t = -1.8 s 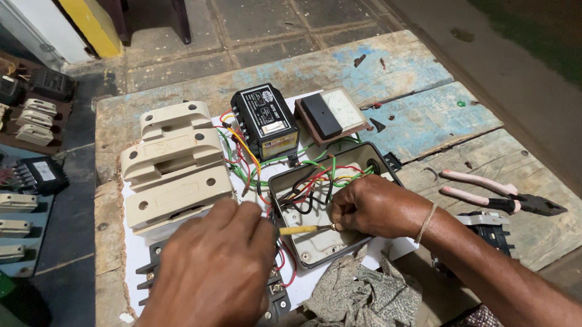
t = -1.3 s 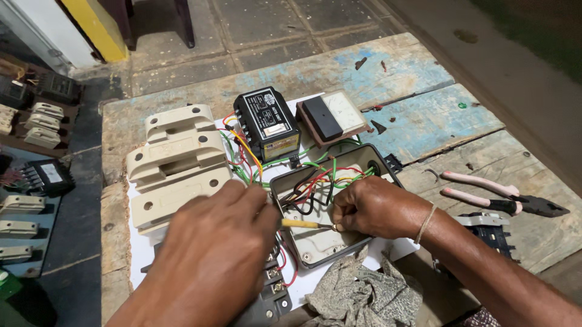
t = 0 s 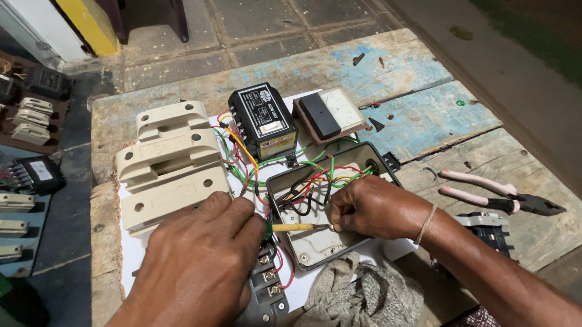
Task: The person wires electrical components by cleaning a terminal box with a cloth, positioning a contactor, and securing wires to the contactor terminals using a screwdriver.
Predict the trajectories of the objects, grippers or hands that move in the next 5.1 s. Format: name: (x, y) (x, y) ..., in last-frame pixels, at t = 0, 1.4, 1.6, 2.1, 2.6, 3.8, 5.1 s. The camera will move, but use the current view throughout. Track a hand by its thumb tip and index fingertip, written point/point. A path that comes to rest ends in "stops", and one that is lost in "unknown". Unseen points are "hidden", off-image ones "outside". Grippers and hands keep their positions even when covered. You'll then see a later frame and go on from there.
green-handled screwdriver with yellow shaft: (277, 228) (280, 238) (281, 242) (283, 245) (288, 249) (297, 237) (515, 143)
left hand: (234, 259)/(251, 231) (248, 269)/(257, 245) (254, 276)/(257, 247) (257, 268)/(255, 251) (279, 260)/(269, 263) (287, 264)/(277, 257) (409, 263)/(410, 220)
right hand: (341, 226)/(340, 225) (340, 226)/(341, 227) (341, 226)/(341, 226) (340, 226)/(339, 226) (340, 225)/(341, 226) (337, 223)/(340, 222) (533, 86)/(508, 93)

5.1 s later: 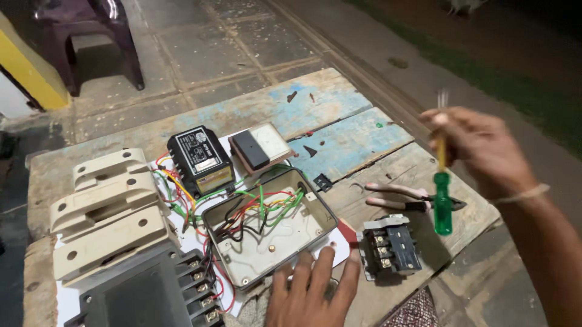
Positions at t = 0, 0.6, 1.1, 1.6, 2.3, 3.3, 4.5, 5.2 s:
green-handled screwdriver with yellow shaft: (442, 170) (371, 193) (394, 241) stops
black and grey contactor: (389, 249) (389, 249) (399, 242) (405, 227) (357, 215) (267, 248) (242, 264) (219, 277)
bunch of green, red and black wires: (255, 214) (255, 214) (255, 214) (255, 214) (283, 206) (266, 193) (260, 192) (260, 191)
left hand: (355, 300)/(350, 257) (311, 309)/(306, 302) (318, 305)/(312, 303) (327, 307)/(327, 296) (274, 238)/(268, 171) (265, 205)/(258, 164) (260, 207)/(261, 168) (265, 205)/(262, 168)
right hand: (442, 122)/(427, 127) (349, 171)/(352, 167) (407, 300)/(392, 208) (408, 252)/(407, 183) (373, 219)/(355, 162) (305, 249)/(281, 193) (296, 277)/(259, 214) (290, 283)/(253, 217)

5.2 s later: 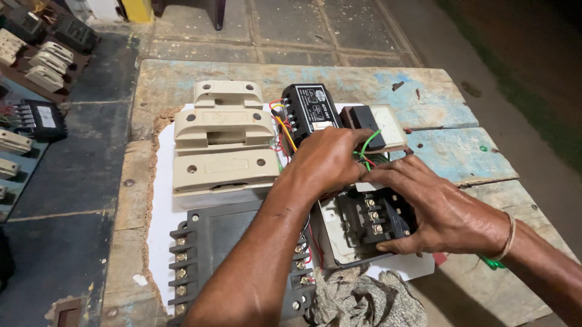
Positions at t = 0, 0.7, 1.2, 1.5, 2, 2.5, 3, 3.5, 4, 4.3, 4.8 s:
green-handled screwdriver with yellow shaft: (488, 262) (488, 262) (488, 262) (488, 262) (488, 262) (488, 262) (488, 262) (488, 262) (488, 262) (488, 262) (451, 219)
black and grey contactor: (375, 218) (376, 217) (378, 216) (379, 215) (383, 216) (388, 211) (375, 206) (379, 202) (387, 211) (390, 218) (408, 214)
bunch of green, red and black wires: (366, 157) (367, 157) (369, 158) (370, 157) (372, 158) (367, 160) (356, 164) (366, 161) (375, 168) (379, 173) (402, 171)
left hand: (367, 172)/(372, 136) (370, 172)/(374, 137) (372, 174)/(375, 140) (370, 175)/(375, 140) (369, 175)/(376, 140) (367, 175)/(368, 138) (376, 189)/(331, 139) (381, 202)/(339, 136) (391, 212)/(345, 138) (391, 227)/(346, 144) (393, 213)/(372, 146)
right hand: (381, 253)/(363, 179) (382, 254)/(365, 180) (384, 252)/(369, 180) (389, 251)/(370, 171) (398, 248)/(368, 175) (422, 220)/(402, 153) (404, 214)/(397, 199) (409, 215)/(401, 196) (416, 229)/(410, 211) (412, 243)/(406, 224) (459, 247)/(463, 233)

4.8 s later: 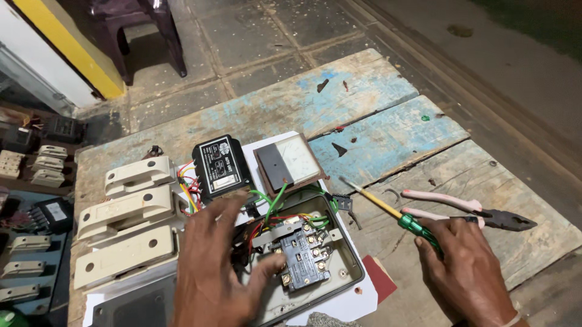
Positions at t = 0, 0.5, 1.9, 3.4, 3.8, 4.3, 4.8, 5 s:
green-handled screwdriver with yellow shaft: (400, 217) (452, 204) (371, 242) (363, 252) (347, 251) (335, 254) (326, 249) (327, 246)
bunch of green, red and black wires: (266, 221) (281, 218) stops
left hand: (285, 260)/(242, 197) (304, 299)/(285, 215) (301, 304)/(286, 224) (307, 302)/(289, 223) (306, 303)/(289, 225) (306, 302)/(286, 224) stops
right hand: (421, 243)/(426, 224) (498, 175)/(488, 176) (394, 244)/(416, 198) (385, 245)/(430, 206) (357, 256)/(381, 202) (346, 265)/(355, 199) (352, 260)/(358, 193) (358, 256)/(367, 195)

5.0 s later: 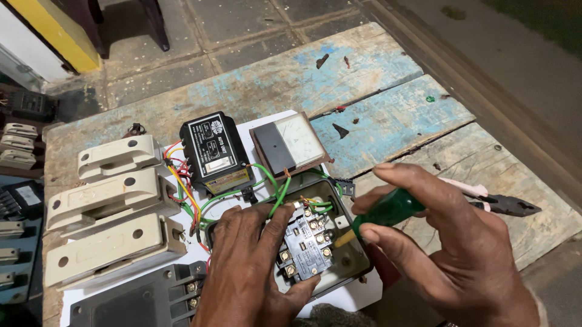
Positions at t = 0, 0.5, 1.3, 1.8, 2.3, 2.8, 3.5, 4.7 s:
green-handled screwdriver with yellow shaft: (362, 225) (357, 225) (355, 231) (354, 236) (354, 229) (353, 236) (352, 235) (349, 240)
right hand: (371, 237)/(386, 170) (369, 237)/(378, 167) (349, 243)/(373, 186) (372, 252)/(379, 188) (352, 235)/(375, 177) (364, 253)/(375, 189) (367, 251)/(375, 186) (373, 255)/(367, 186)

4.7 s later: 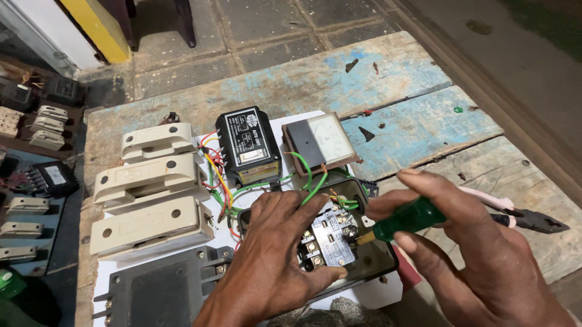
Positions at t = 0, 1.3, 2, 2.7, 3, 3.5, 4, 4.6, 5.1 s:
green-handled screwdriver with yellow shaft: (384, 230) (392, 227) (426, 212) (422, 210) (422, 209) (419, 212) (415, 220) (403, 220) (413, 219)
right hand: (405, 246)/(406, 180) (398, 238)/(421, 186) (454, 210)/(483, 165) (449, 212)/(477, 169) (429, 209)/(474, 168) (431, 210)/(468, 171) (423, 232)/(453, 195) (385, 237)/(406, 183) (403, 247)/(425, 194)

